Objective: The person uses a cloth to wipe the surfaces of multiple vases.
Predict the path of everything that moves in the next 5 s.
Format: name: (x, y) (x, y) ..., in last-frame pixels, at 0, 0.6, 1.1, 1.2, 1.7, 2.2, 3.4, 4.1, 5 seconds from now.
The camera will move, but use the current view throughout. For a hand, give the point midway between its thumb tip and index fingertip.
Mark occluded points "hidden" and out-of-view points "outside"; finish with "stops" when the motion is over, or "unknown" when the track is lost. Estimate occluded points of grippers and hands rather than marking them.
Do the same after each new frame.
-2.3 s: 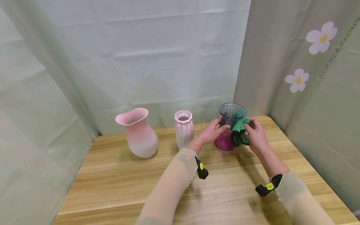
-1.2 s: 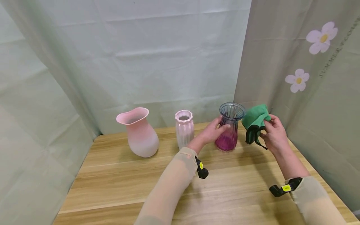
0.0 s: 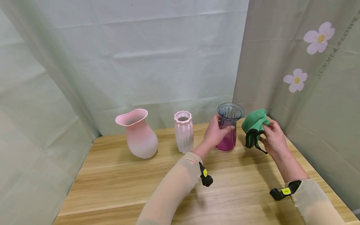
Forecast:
green cloth with dark edging: (254, 126) (250, 122) (244, 121) (244, 121) (242, 124) (239, 135) (244, 122) (243, 124) (240, 138)
right hand: (255, 120) (250, 117) (240, 112) (240, 111) (237, 116) (236, 127) (240, 115) (238, 117) (236, 133)

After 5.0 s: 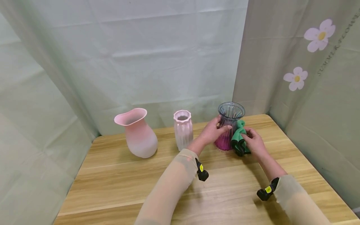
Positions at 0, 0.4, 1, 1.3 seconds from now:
green cloth with dark edging: (240, 137) (240, 133) (244, 120) (247, 120)
right hand: (236, 132) (236, 125) (243, 113) (246, 114)

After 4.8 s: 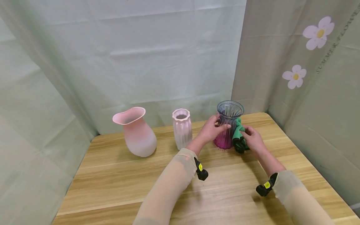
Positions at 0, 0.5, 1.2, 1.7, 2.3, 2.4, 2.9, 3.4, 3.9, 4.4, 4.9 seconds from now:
green cloth with dark edging: (239, 136) (239, 129) (244, 118) (238, 130) (238, 136) (238, 136) (239, 127) (243, 118) (255, 121) stops
right hand: (234, 130) (235, 121) (240, 111) (235, 122) (235, 130) (235, 129) (238, 116) (242, 112) (256, 115) (257, 118) (254, 117)

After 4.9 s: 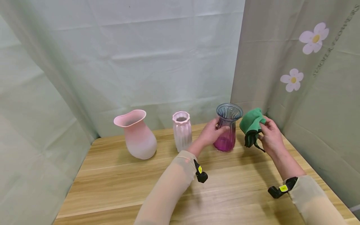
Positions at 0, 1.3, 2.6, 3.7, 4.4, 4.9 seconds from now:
green cloth with dark edging: (252, 125) (237, 132) (238, 130) (241, 123) (238, 138) (237, 139)
right hand: (253, 119) (233, 121) (235, 121) (237, 116) (234, 133) (234, 132)

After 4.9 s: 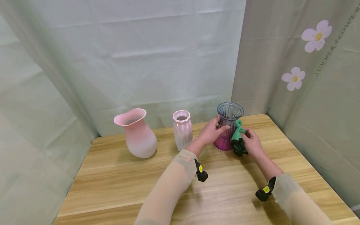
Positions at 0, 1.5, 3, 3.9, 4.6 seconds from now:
green cloth with dark edging: (238, 138) (253, 121) (249, 121) (238, 133) (238, 136)
right hand: (235, 131) (254, 115) (249, 116) (233, 124) (234, 127)

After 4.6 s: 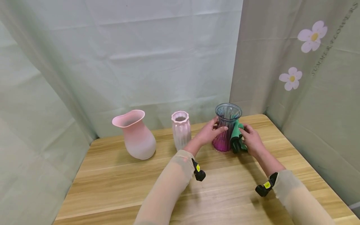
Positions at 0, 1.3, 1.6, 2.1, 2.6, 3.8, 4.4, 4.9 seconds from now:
green cloth with dark edging: (236, 136) (236, 128) (236, 134) (236, 138) (236, 134) (251, 121) stops
right hand: (232, 127) (232, 119) (232, 126) (233, 132) (233, 125) (252, 115) stops

